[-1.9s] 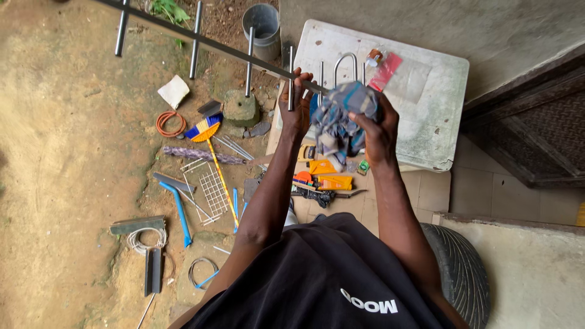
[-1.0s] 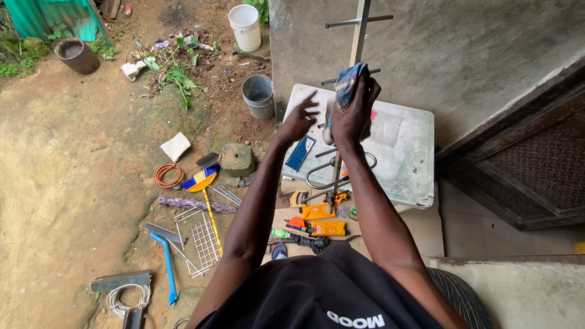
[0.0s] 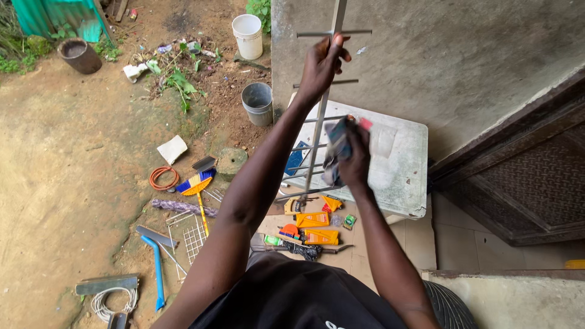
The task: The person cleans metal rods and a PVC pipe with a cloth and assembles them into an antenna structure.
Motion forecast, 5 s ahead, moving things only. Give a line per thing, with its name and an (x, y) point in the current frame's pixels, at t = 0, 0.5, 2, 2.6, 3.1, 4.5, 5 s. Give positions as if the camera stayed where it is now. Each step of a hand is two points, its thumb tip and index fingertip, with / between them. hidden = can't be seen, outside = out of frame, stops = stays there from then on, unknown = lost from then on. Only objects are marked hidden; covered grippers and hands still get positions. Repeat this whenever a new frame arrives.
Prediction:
metal antenna with cross rods and loop: (324, 102) (342, 113) (327, 112) (326, 106) (326, 115) (332, 96) (339, 94)
blue-grey patterned cloth: (337, 146) (367, 36) (397, 43) (331, 90) (339, 103) (339, 124) (366, 123)
left hand: (340, 39)/(350, 40) (369, 71)/(365, 82) (339, 102)/(342, 110) (320, 61)/(341, 58) (331, 59)/(349, 63) (334, 73)/(339, 69) (329, 48)/(341, 42)
right hand: (340, 145)/(346, 121) (372, 2)/outside (462, 3)/outside (325, 112)/(329, 95) (339, 112)/(350, 86) (329, 117)/(342, 108) (357, 134)/(372, 117)

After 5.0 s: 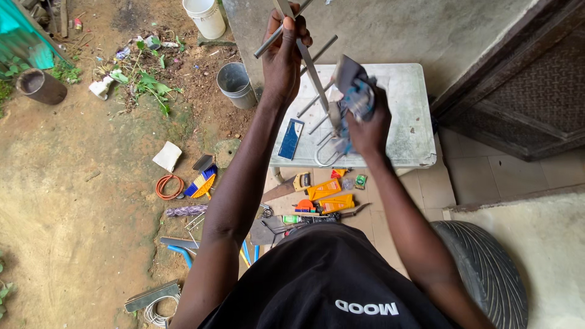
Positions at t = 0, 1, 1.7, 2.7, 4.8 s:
metal antenna with cross rods and loop: (314, 75) (298, 81) (313, 93) (312, 83) hidden
blue-grey patterned cloth: (354, 96) (337, 120) (306, 159) (345, 132) (323, 142)
left hand: (286, 23)/(299, 10) (291, 31)/(301, 24) (301, 32)/(306, 24) (300, 23)/(314, 28) unknown
right hand: (346, 110)/(358, 88) (352, 107)/(359, 97) (300, 156)/(308, 142) (356, 132)/(344, 116) (321, 149)/(325, 129)

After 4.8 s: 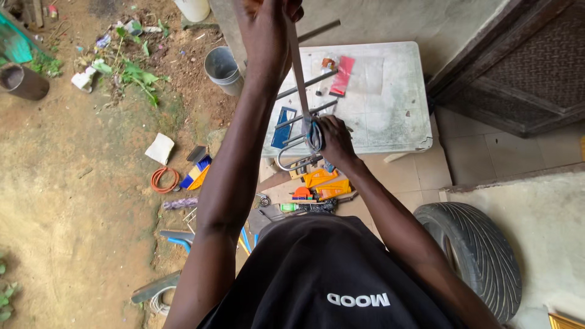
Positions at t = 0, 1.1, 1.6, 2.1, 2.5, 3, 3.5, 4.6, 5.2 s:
metal antenna with cross rods and loop: hidden (309, 69) (319, 74) (340, 63) (316, 56) (287, 57) (307, 64) (298, 58) (296, 62)
blue-grey patterned cloth: (314, 135) (354, 143) (336, 153) (333, 135) (331, 135) (341, 140) (323, 128) (313, 143) (330, 147)
right hand: (312, 143)/(315, 122) (352, 134)/(368, 129) (343, 145)/(346, 139) (359, 125)/(347, 116) (346, 128)/(341, 121) (332, 139)/(344, 126) (319, 116)/(320, 107) (306, 146)/(307, 124) (325, 150)/(327, 127)

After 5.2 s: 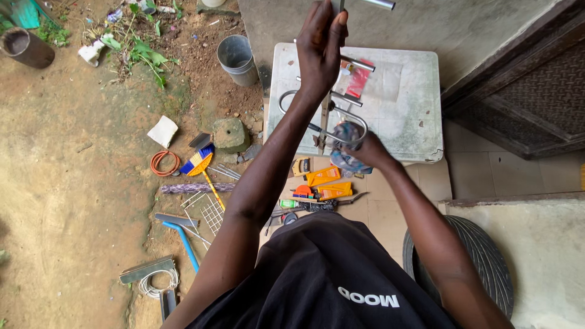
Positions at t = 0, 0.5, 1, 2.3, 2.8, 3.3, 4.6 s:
metal antenna with cross rods and loop: (335, 60) (306, 64) (345, 61) (376, 42) (378, 54) (362, 56) (310, 88)
blue-grey patterned cloth: (347, 149) (356, 152) (353, 134) outside outside outside (355, 78)
left hand: (344, 18)/(345, 18) (292, 1)/outside (348, 31)/(336, 13) (362, 87)/(360, 92) (359, 94)/(359, 93) (362, 64)/(361, 71) (321, 67)/(325, 64)
right hand: (342, 152)/(346, 128) (356, 144)/(361, 136) (331, 113)/(330, 108) outside unknown

